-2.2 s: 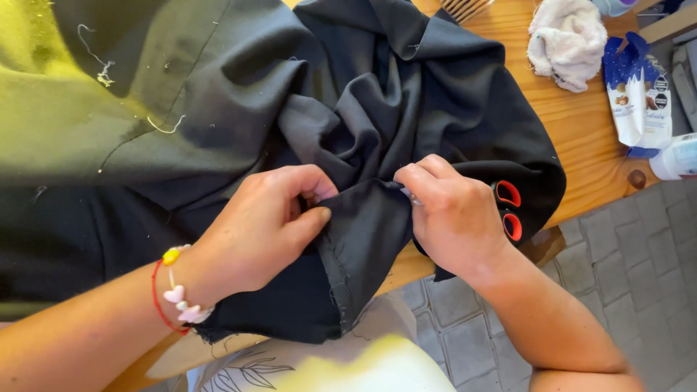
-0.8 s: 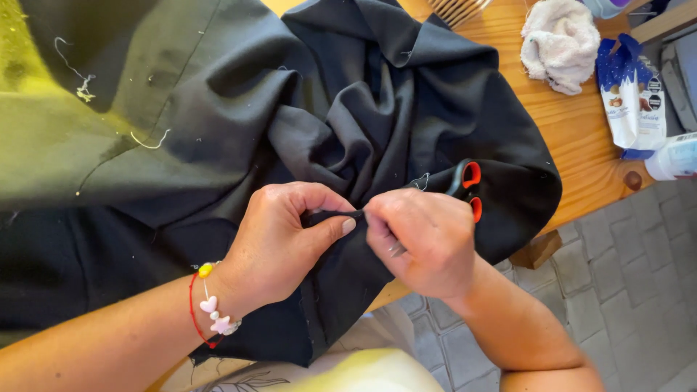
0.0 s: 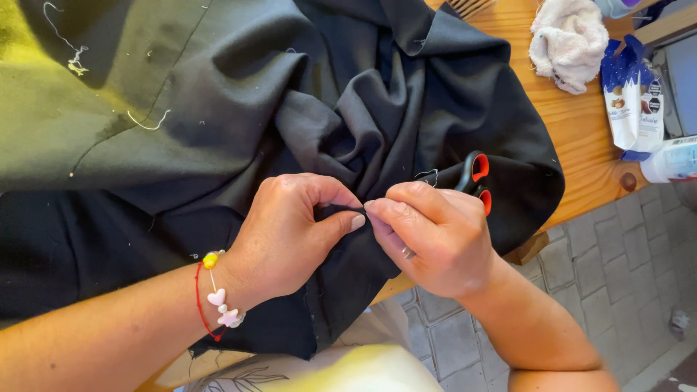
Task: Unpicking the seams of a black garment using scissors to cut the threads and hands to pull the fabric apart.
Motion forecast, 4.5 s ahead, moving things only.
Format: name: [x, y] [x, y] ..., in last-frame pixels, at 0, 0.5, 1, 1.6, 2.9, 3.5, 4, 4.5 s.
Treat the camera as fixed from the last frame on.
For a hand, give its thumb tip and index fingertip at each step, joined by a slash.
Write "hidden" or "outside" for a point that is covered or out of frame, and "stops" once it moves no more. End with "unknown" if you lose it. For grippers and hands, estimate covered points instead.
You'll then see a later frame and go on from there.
scissors with black and red handles: [466, 185] [491, 179] [442, 185] [464, 189] [513, 197] [472, 193] [428, 236] [482, 210]
left hand: [357, 217]/[365, 216] [356, 218]/[355, 215] [358, 239]/[352, 231] [367, 222]/[358, 193] [355, 210]/[345, 220] [347, 216]/[340, 228] [353, 212]/[345, 217] [352, 215]/[349, 223]
right hand: [374, 207]/[376, 206] [424, 189]/[408, 195] [366, 228]/[370, 230] [411, 222]/[408, 223] [432, 201]/[417, 208] [402, 230]/[379, 234] [388, 223]/[385, 211] [394, 226]/[386, 223]

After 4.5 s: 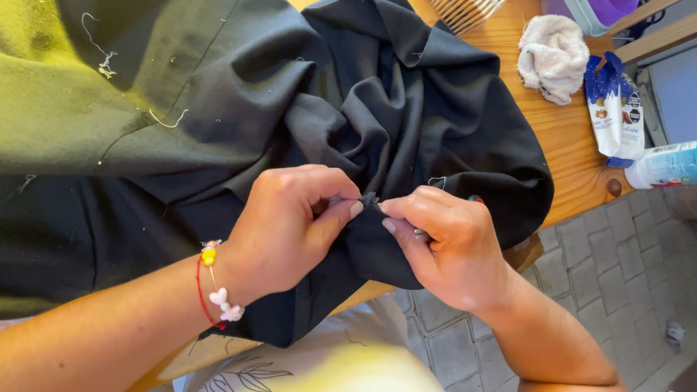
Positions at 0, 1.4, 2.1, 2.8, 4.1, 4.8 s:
scissors with black and red handles: [474, 200] [431, 227] [467, 189] [508, 208] [486, 206] [489, 213]
left hand: [355, 206]/[352, 214] [363, 217]/[369, 215] [351, 228]/[359, 238] [383, 275]/[372, 276] [378, 252]/[343, 266] [392, 270]/[354, 279]
right hand: [393, 217]/[386, 214] [396, 212]/[389, 191] [372, 259]/[398, 236] [427, 243]/[413, 246] [409, 261]/[405, 254] [398, 254]/[406, 269]

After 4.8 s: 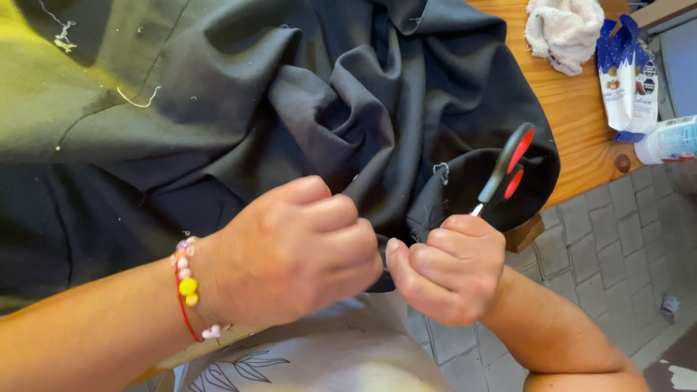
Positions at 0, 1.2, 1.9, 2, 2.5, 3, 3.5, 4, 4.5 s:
scissors with black and red handles: [489, 193] [500, 175] [525, 198] [523, 199] [525, 202] [522, 212] [521, 209] [427, 224] [427, 193]
left hand: [382, 258]/[342, 268] [337, 212]/[347, 209] [342, 210]/[355, 206] [342, 212]/[355, 209] [342, 216]/[356, 214] [350, 220]/[358, 213] [344, 212]/[361, 208] [343, 209]/[374, 198] [362, 209]/[366, 214]
right hand: [390, 240]/[399, 256] [487, 197]/[484, 116] [393, 202]/[396, 209] [388, 205]/[394, 213] [385, 208]/[398, 214] [379, 210]/[377, 190] [391, 211]/[396, 198] [358, 265]/[390, 195] [422, 197]/[403, 218]

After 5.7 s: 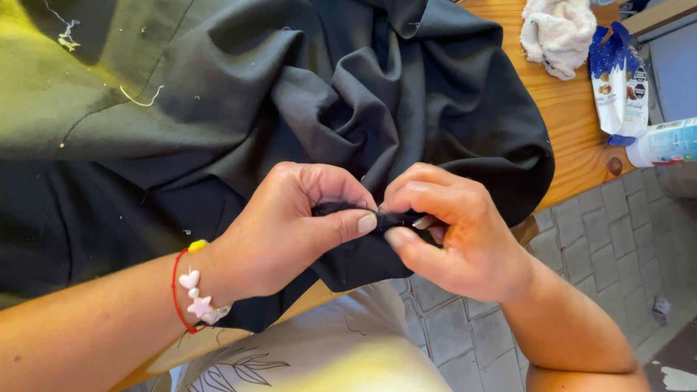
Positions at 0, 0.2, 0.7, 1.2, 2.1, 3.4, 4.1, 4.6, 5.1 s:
black garment: [298, 126] [298, 126] [298, 123] [297, 124] [299, 121] [294, 124] [296, 121] [298, 122] [311, 117]
scissors with black and red handles: [425, 222] [420, 224] [466, 185] [474, 189] [507, 182] [513, 202] [491, 211] [549, 185] [590, 167]
left hand: [375, 219]/[377, 220] [373, 228]/[379, 236] [373, 219]/[369, 230] [320, 200]/[357, 193] [343, 205]/[353, 212] [345, 212]/[351, 226] [338, 193]/[350, 207] [357, 196]/[353, 211] [346, 163]/[295, 188]
right hand: [395, 229]/[393, 227] [379, 243]/[381, 230] [389, 228]/[409, 242] [383, 222]/[398, 216] [420, 190]/[373, 174] [383, 206]/[389, 207] [383, 217]/[380, 212] [422, 191]/[415, 197] [524, 154]/[486, 141]

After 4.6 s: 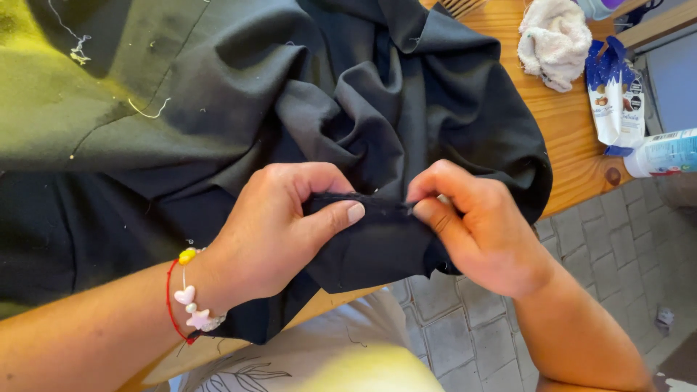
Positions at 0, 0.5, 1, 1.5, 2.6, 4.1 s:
black garment: [301, 134] [313, 129] [314, 135] [275, 131] [275, 118] [254, 116]
scissors with black and red handles: [545, 196] [586, 178] [616, 164] [612, 143] [425, 159] [423, 165]
left hand: [357, 206]/[353, 221] [346, 174]/[297, 198] [254, 254]/[321, 217] [95, 135]/[35, 26] [303, 238]/[305, 131] [333, 194]/[321, 190]
right hand: [421, 201]/[414, 207] [521, 165]/[484, 152] [548, 110]/[529, 96] [469, 142]/[508, 61] [373, 194]/[340, 202] [364, 187]/[347, 198]

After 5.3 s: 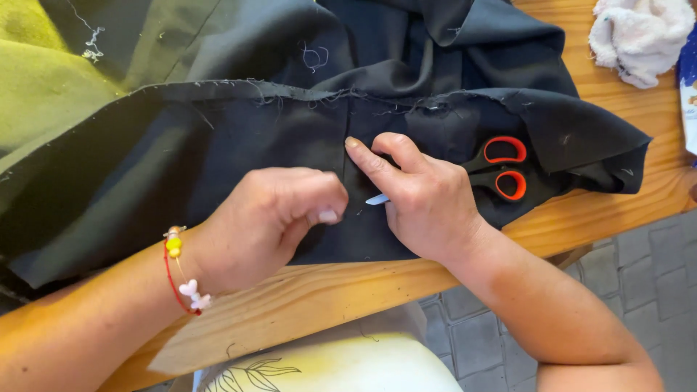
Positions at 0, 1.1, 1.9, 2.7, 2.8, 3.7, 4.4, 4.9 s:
black garment: [300, 120] [294, 120] [289, 121] [281, 96] [280, 94] [285, 94] [363, 113] [343, 101]
scissors with black and red handles: [479, 174] [476, 172] [473, 174] [433, 181] [430, 181] [505, 141] outside [689, 202]
left hand: [307, 205]/[322, 222] [292, 211]/[312, 225] [319, 195]/[320, 204] [329, 229]/[333, 151] stops
right hand: [407, 185]/[355, 143] [409, 188]/[354, 144] [404, 190]/[352, 145] [363, 196]/[338, 199] [366, 202]/[329, 191] [419, 131]/[420, 143] [565, 160]/[617, 115] [670, 86]/[670, 113]

